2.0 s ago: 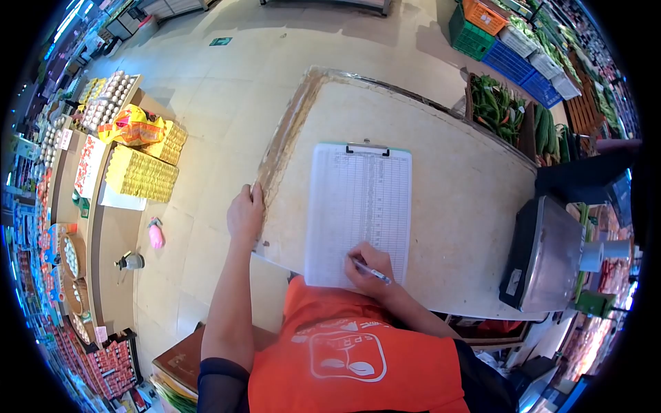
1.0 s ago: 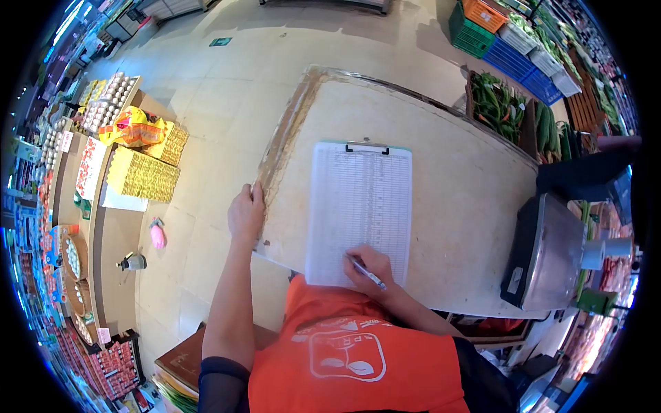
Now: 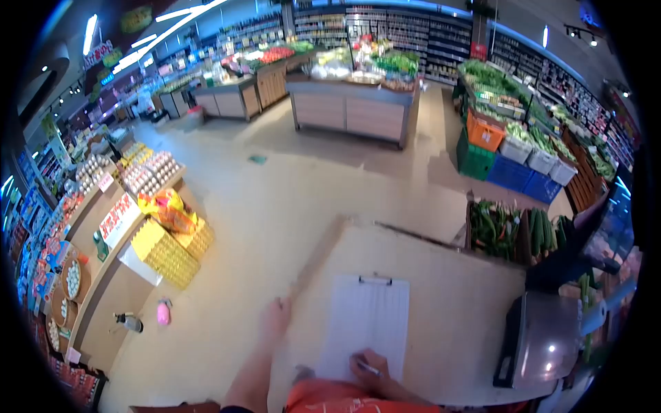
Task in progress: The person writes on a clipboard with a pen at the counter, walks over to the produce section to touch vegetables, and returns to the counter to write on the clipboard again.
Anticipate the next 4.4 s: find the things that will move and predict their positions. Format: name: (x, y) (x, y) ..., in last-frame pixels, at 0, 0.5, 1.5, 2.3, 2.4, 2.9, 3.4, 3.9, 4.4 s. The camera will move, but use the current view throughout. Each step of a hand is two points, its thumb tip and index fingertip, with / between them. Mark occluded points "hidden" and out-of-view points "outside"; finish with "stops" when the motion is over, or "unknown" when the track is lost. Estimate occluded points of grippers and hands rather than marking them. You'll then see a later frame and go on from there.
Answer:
ballpoint pen: (368, 368) (367, 370) (368, 370) (368, 367) (368, 367) (370, 368) (370, 368) (364, 353) (369, 341)
right hand: (351, 361)/(356, 359) (351, 362)/(352, 357) (352, 362)/(354, 359) (348, 360)/(353, 358) (349, 361)/(353, 358) (350, 360)/(353, 357) (350, 360)/(354, 358) (362, 345)/(362, 334) (379, 335)/(377, 319)

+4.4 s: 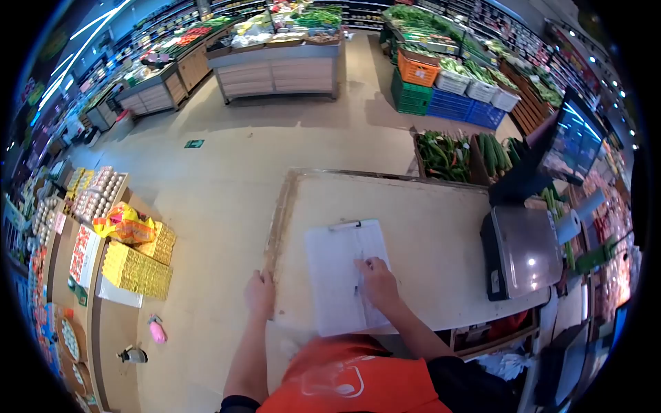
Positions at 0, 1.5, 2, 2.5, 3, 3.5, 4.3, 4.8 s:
left hand: (267, 270)/(263, 281) (82, 212)/(90, 204) (120, 131)/(128, 126) (136, 84)/(142, 80) (156, 61)/(162, 58) (163, 49)/(168, 47) (182, 32)/(186, 31) (190, 22)/(194, 20)
right hand: (366, 278)/(358, 263) (195, 258)/(199, 255) (164, 187)/(166, 187) (187, 145)/(190, 146) (203, 123)/(205, 125) (191, 95)/(193, 97) (199, 78)/(200, 79) (204, 60)/(206, 61)

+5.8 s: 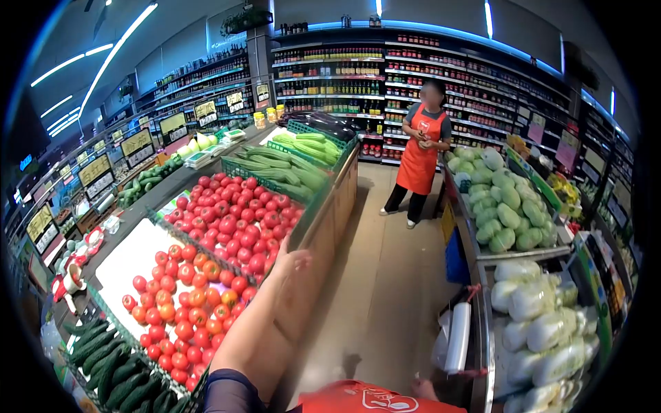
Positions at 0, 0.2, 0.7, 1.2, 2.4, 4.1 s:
long green luffa gourd: (258, 173) (258, 173) (258, 173) (260, 173) (244, 165) hidden
left hand: (304, 254)/(285, 236) (309, 222)/(296, 214) (301, 180)/(299, 182) (283, 176)/(266, 173) (264, 174)/(256, 172) (337, 281)/(322, 278)
right hand: (412, 384)/(411, 381) (413, 369)/(413, 372) (420, 289)/(420, 292) (402, 241)/(403, 244) (382, 216)/(384, 219) (328, 307)/(324, 309)

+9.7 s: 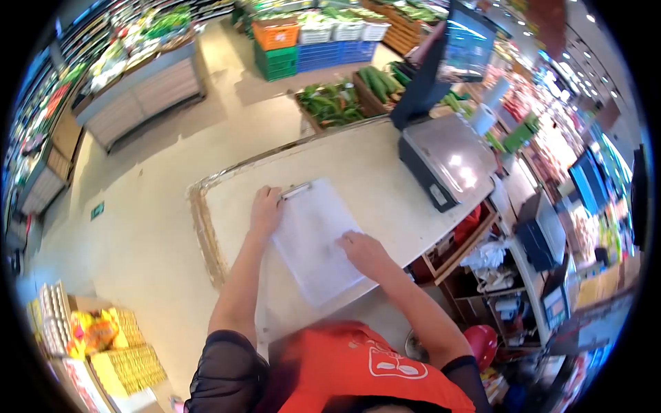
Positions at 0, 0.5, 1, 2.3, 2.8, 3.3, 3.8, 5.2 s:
ballpoint pen: (339, 244) (345, 218) (351, 265) (344, 268) (344, 268) (344, 268) (345, 267) (349, 276)
left hand: (280, 202)/(277, 193) (208, 300)/(202, 301) (222, 303)/(228, 311) stops
right hand: (347, 250)/(340, 244) (343, 219)/(341, 214) (336, 269)/(332, 264) (329, 274)/(323, 266) (329, 272)/(324, 265) (329, 271)/(324, 263) (330, 269)/(324, 260) (335, 279)/(328, 271)

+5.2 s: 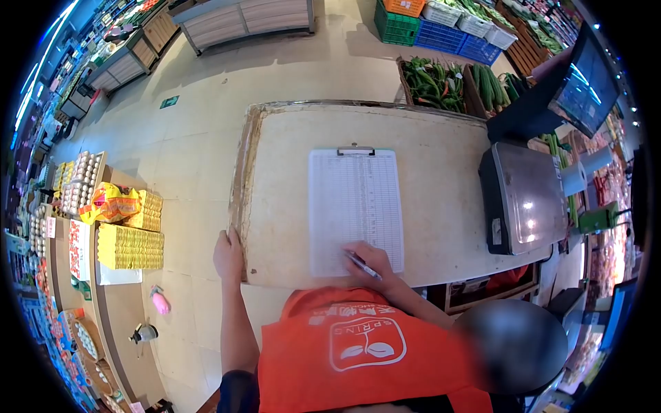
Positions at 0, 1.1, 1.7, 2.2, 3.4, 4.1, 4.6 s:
right hand: (348, 261)/(345, 249) (350, 259)/(347, 247) (350, 257)/(349, 250) (350, 257)/(349, 251) (350, 247)/(355, 244) (348, 259)/(350, 254) (347, 260)/(349, 254)

